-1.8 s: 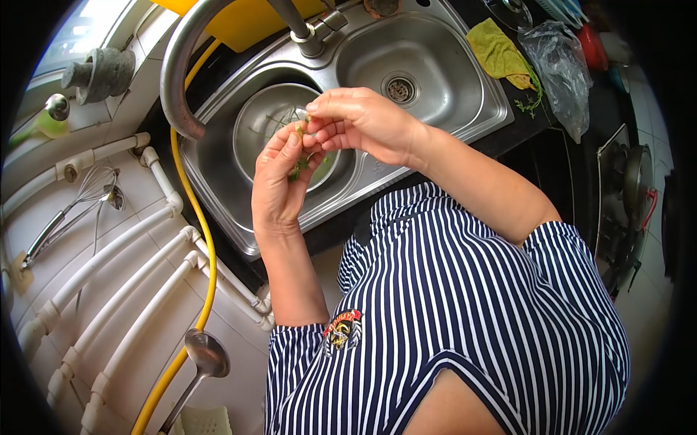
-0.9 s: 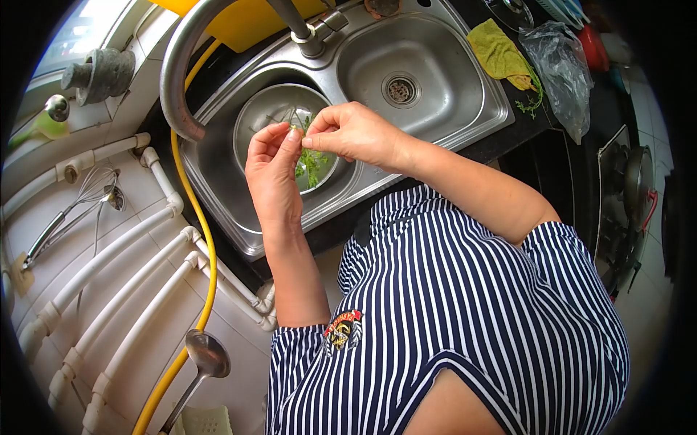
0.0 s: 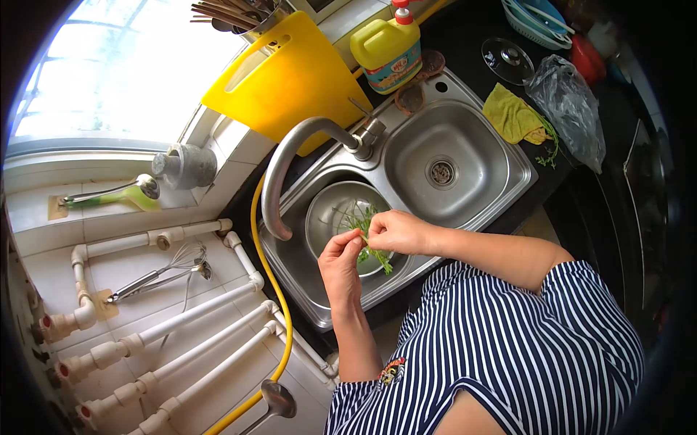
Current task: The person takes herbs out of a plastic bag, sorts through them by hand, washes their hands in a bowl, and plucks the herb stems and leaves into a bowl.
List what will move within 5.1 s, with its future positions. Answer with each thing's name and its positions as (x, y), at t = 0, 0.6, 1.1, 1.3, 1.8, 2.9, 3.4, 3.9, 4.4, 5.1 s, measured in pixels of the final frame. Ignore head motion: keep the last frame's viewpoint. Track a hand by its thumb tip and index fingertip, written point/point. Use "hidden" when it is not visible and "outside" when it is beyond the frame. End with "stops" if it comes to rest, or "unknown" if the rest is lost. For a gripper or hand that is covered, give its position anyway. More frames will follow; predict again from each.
long green herb sprig with root: (551, 142) (551, 142) (551, 142) (551, 142) (551, 142) (545, 143) (371, 231) (338, 258) (350, 253) (348, 260)
left hand: (357, 237)/(354, 230) (359, 240)/(351, 233) (365, 241)/(352, 238) (367, 240)/(354, 238) (363, 242)/(352, 237) (358, 234)/(358, 229) (340, 247)/(338, 228) (323, 264)/(320, 250) (333, 261)/(329, 253) (331, 263)/(333, 262)
right hand: (371, 243)/(376, 241) (368, 249)/(376, 245) (370, 241)/(377, 233) (375, 238)/(382, 233) (376, 238)/(380, 234) (551, 134)/(554, 134) (400, 237)/(404, 227) (342, 263)/(334, 257) (351, 260)/(347, 249) (352, 268)/(343, 257)

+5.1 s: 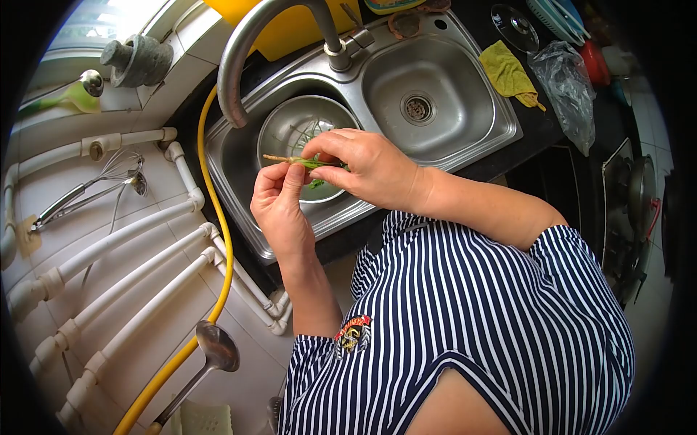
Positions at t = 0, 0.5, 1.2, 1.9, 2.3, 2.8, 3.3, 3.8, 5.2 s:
long green herb sprig with root: (314, 164) (318, 163) (327, 162) (327, 140) (330, 133) (331, 126) (331, 129) (333, 137) (337, 130)
left hand: (292, 164)/(294, 164) (299, 164)/(303, 165) (292, 163)/(297, 164) (309, 144)/(307, 135) (309, 146)/(309, 138) (303, 140)/(302, 137) (308, 142)/(315, 136) (309, 146)/(312, 146) (304, 139)/(311, 130)
right hand: (319, 171)/(311, 155) (323, 167)/(316, 153) (328, 156)/(325, 157) (332, 152)/(332, 142) (330, 148)/(328, 134) (332, 136)/(334, 132) (330, 143)/(332, 144) (340, 147)/(343, 142) (332, 137)/(330, 132)

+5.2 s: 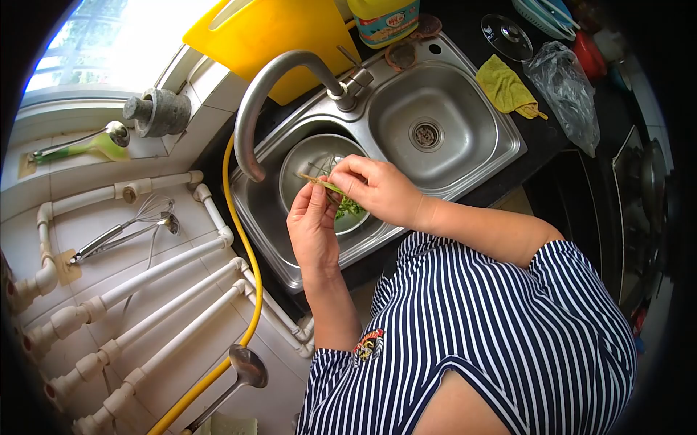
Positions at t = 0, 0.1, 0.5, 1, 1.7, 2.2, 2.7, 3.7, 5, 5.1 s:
left hand: (316, 187)/(321, 178) (315, 188)/(321, 178) (323, 187)/(324, 177) (326, 190)/(325, 182) (319, 187)/(315, 184) (314, 182)/(317, 177) (322, 188)/(325, 181) (332, 190)/(326, 177) stops
right hand: (337, 186)/(336, 181) (339, 183)/(335, 181) (343, 188)/(341, 180) (343, 191)/(342, 182) (348, 187)/(352, 181) (342, 179)/(334, 179) (345, 190)/(345, 190) (349, 191)/(355, 184) stops

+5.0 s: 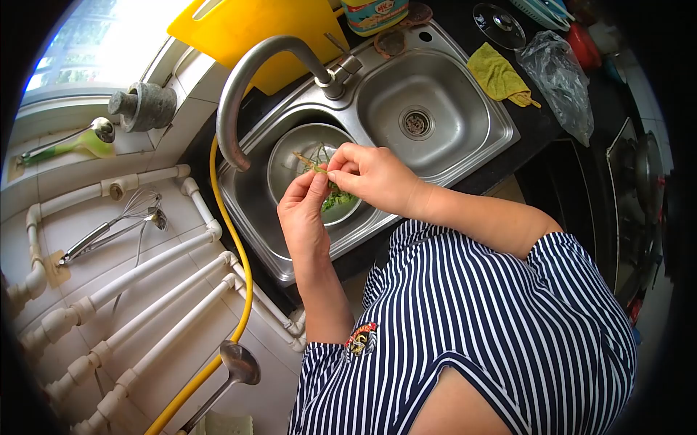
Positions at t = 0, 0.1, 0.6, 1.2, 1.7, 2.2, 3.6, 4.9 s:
long green herb sprig with root: (328, 181) (328, 182) (332, 189) (320, 202) (328, 199) (339, 197) (331, 180) (347, 180)
left hand: (319, 174)/(320, 166) (321, 174)/(320, 167) (326, 184)/(327, 179) (305, 196)/(308, 187) (320, 192)/(326, 187) (325, 189)/(330, 187) (324, 185)/(325, 182) (300, 178)/(303, 175)
right hand: (335, 174)/(338, 174) (336, 174)/(339, 169) (336, 174)/(332, 166) (313, 180)/(313, 176) (317, 178)/(327, 184) (321, 179)/(333, 186) (326, 174)/(330, 180) (411, 142)/(411, 138)

